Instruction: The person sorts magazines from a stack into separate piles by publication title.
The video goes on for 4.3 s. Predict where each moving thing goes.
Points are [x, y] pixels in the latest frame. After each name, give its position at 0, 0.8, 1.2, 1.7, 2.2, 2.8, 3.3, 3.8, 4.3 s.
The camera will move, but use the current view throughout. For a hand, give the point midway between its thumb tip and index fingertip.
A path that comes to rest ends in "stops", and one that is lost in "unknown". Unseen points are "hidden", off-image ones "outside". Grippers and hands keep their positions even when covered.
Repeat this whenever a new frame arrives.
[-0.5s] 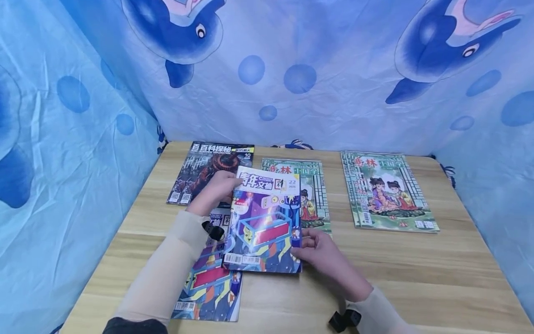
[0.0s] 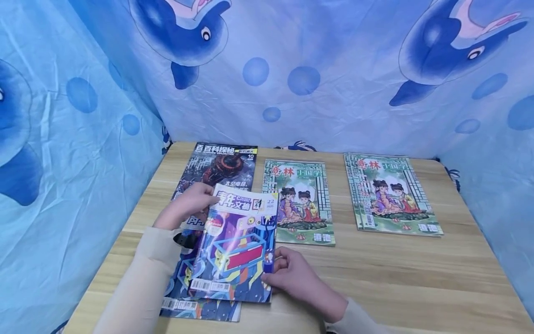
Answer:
purple cartoon-cover magazine: [236, 244] [210, 263] stops
left hand: [211, 202] [187, 220] [190, 221] [189, 215] [202, 193] [246, 177] [259, 181] stops
right hand: [258, 273] [230, 295] [234, 294] [241, 295] [257, 260] [291, 211] [321, 193] [333, 192] [333, 193]

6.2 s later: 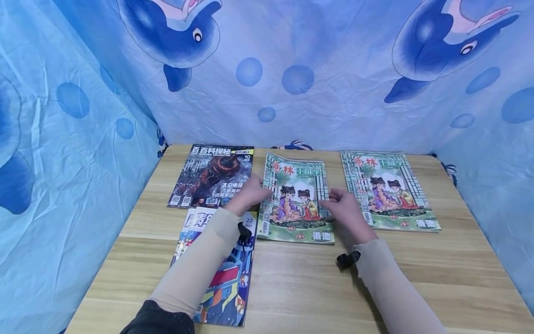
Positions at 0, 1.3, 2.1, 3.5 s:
green magazine with two girls on the cover: [296, 199] [307, 188] [352, 186] [401, 185]
left hand: [264, 190] [272, 180] [314, 178] [359, 186]
right hand: [323, 196] [333, 190] [377, 183] [422, 182]

